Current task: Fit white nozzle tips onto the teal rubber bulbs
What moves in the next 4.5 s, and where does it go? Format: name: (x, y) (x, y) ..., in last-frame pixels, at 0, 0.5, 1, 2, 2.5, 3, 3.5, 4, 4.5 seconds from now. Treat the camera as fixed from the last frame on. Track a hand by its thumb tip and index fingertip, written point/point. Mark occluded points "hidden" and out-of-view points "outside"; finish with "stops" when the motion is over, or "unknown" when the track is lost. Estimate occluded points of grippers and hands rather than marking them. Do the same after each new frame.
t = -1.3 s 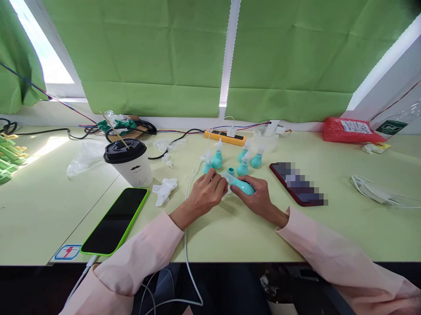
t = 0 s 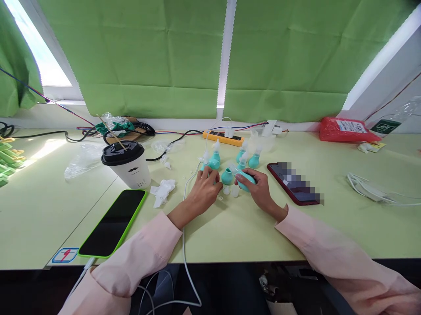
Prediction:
teal rubber bulb: (246, 181) (241, 189) (236, 196) (243, 185) (241, 179) stops
teal rubber bulb: (205, 167) (205, 167) (205, 167) (205, 167) (205, 167) (205, 167) (207, 171) (242, 185) (245, 194)
white nozzle tip: (205, 157) (205, 157) (205, 157) (205, 157) (205, 157) (205, 157) (206, 157) (227, 167) (214, 175)
clear plastic nozzle collar: (234, 171) (226, 185) (222, 193) (215, 180) (199, 172) hidden hidden hidden hidden
clear plastic nozzle collar: (205, 162) (205, 162) (205, 162) (205, 162) (205, 162) (205, 162) (217, 168) (230, 175) (228, 187)
left hand: (219, 185)/(220, 188) (216, 182)/(219, 178) (221, 179)/(211, 192) (212, 167)/(209, 183) (204, 172)/(200, 172) (203, 175)/(200, 175) (209, 159)/(207, 154) (235, 174)/(227, 168) (218, 159)/(210, 179)
right hand: (237, 175)/(238, 183) (229, 192)/(231, 186) (226, 202)/(225, 195) (236, 186)/(233, 184) (240, 175)/(240, 171) (239, 178)/(240, 175) (236, 177)/(240, 174) (231, 193)/(234, 172) (237, 195)/(232, 183)

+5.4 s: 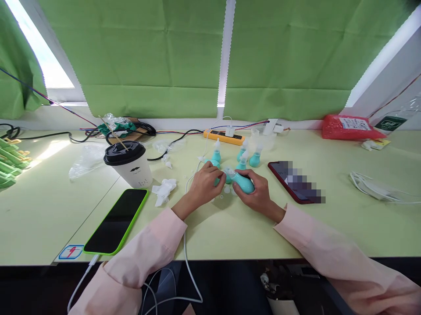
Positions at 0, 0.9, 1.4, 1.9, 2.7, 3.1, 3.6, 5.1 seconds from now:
teal rubber bulb: (244, 183) (242, 184) (245, 182) (245, 184) (238, 195) (235, 196) (253, 172) (255, 178)
clear plastic nozzle collar: (230, 175) (230, 175) (233, 173) (232, 173) (223, 188) (215, 176) (207, 163) hidden
left hand: (227, 177)/(226, 180) (226, 179)/(227, 180) (222, 163)/(223, 169) (207, 172)/(206, 174) (232, 185)/(218, 194) (227, 186)/(216, 195) (215, 163)/(206, 168) (201, 165)/(203, 158)
right hand: (236, 184)/(235, 174) (234, 183)/(236, 177) (235, 181)/(237, 174) (235, 183)/(236, 175) (225, 197)/(228, 194) (224, 201)/(224, 194) (247, 167)/(248, 169) (248, 173)/(251, 169)

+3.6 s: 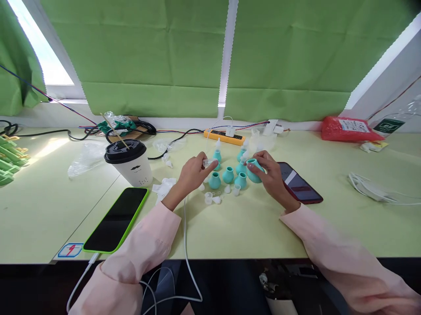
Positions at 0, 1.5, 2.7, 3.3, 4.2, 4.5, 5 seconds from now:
teal rubber bulb: (216, 166) (210, 166) (244, 193) (244, 186) (240, 187) stops
white nozzle tip: hidden (199, 159) (213, 168) hidden hidden hidden hidden
left hand: (216, 163)/(207, 167) (201, 164)/(203, 157) (219, 159)/(208, 176) (227, 186)/(226, 178) (232, 175)/(233, 177) stops
right hand: (247, 166)/(249, 168) (248, 173)/(251, 169) (232, 193)/(234, 185) (243, 178)/(242, 178) (241, 176)/(235, 181) (239, 176)/(237, 182) (239, 177)/(239, 185)

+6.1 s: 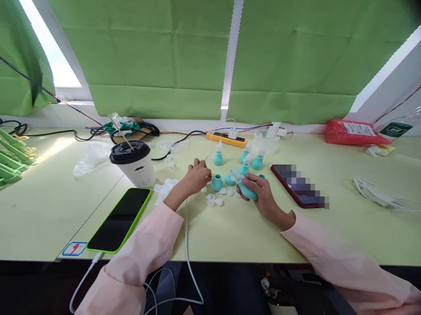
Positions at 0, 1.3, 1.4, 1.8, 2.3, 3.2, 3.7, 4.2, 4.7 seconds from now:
teal rubber bulb: (247, 189) (267, 163) (265, 165) hidden hidden (285, 187) stops
teal rubber bulb: (244, 170) (244, 170) (244, 170) (244, 170) (245, 170) (242, 198) (245, 196) (245, 196) (241, 200)
white nozzle tip: (247, 158) (247, 158) (247, 158) (247, 158) (248, 158) (222, 183) hidden hidden hidden
left hand: (210, 177)/(209, 179) (216, 170)/(208, 169) (213, 172)/(208, 168) (210, 170)/(211, 167) (212, 173)/(211, 170) (226, 167)/(217, 185) (215, 171)/(208, 171) (238, 191)/(225, 190) (239, 182)/(224, 195)
right hand: (242, 179)/(243, 187) (264, 156)/(267, 154) (261, 161)/(263, 159) (260, 165)/(261, 165) (244, 165)/(248, 162) (230, 199)/(227, 190) (234, 197)/(230, 191) (230, 197)/(232, 196) (227, 205)/(231, 208)

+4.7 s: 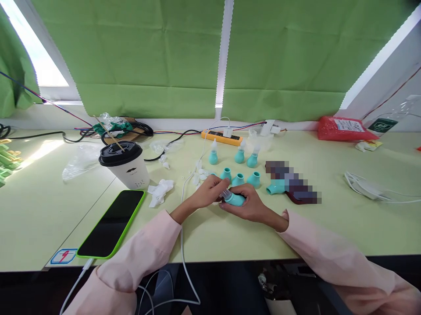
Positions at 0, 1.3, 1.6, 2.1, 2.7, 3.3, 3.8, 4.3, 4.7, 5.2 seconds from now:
teal rubber bulb: (235, 199) (232, 209) stops
teal rubber bulb: (213, 157) (213, 157) (213, 157) (213, 157) (213, 157) (213, 157) (213, 157) (213, 157) (213, 157) (232, 164)
white nozzle tip: (214, 144) (214, 144) (214, 144) (214, 144) (214, 144) (214, 144) (214, 144) (214, 144) (219, 142) (226, 141)
clear plastic nozzle collar: (225, 194) (234, 177) (235, 180) (236, 181) (236, 183) (236, 181) (232, 178) (231, 179) hidden hidden
clear plastic nozzle collar: (214, 150) (214, 150) (214, 150) (214, 150) (214, 150) (214, 150) (214, 150) (214, 150) (220, 150) (228, 150)
left hand: (233, 181)/(218, 195) (231, 181)/(233, 174) (230, 183)/(235, 183) (229, 182)/(233, 183) (230, 185)/(231, 188) (227, 176)/(227, 183) (205, 173)/(208, 176) (208, 173)/(211, 174) (217, 147)/(214, 141) (234, 147)/(227, 148)
right hand: (221, 205)/(226, 207) (231, 182)/(233, 176) (232, 184)/(233, 181) (235, 181)/(234, 182) (234, 186)/(234, 185) (235, 186)/(234, 181) (232, 182)/(229, 175) (230, 182)/(228, 178) (234, 179)/(231, 177) (234, 183)/(245, 156)

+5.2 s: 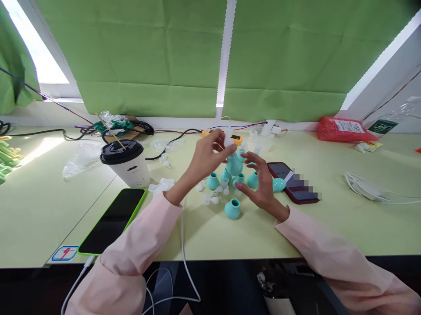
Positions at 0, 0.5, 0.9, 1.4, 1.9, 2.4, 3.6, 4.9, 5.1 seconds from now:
teal rubber bulb: (234, 164) (242, 183) (243, 183) (240, 183) (243, 183) (242, 185) (244, 184) (247, 168) (248, 171)
white nozzle tip: (228, 140) (225, 168) (215, 165) hidden hidden hidden hidden hidden hidden
clear plastic nozzle collar: (230, 149) (233, 175) (232, 178) (226, 176) (229, 180) (225, 180) (224, 181) (224, 172) (226, 176)
left hand: (236, 146)/(229, 147) (232, 165)/(217, 181) (221, 164)/(212, 175) (210, 171)/(208, 167) (232, 183)/(235, 179) (229, 180)/(229, 180) (229, 186)/(228, 182) (225, 173)/(228, 167) (231, 186)/(235, 172)
right hand: (235, 182)/(247, 156) (234, 185)/(233, 174) (234, 186)/(232, 175) (230, 185)/(232, 175) (230, 186)/(229, 177) (230, 188)/(229, 178) (231, 190)/(233, 180) (248, 167)/(250, 163) (246, 168)/(247, 165)

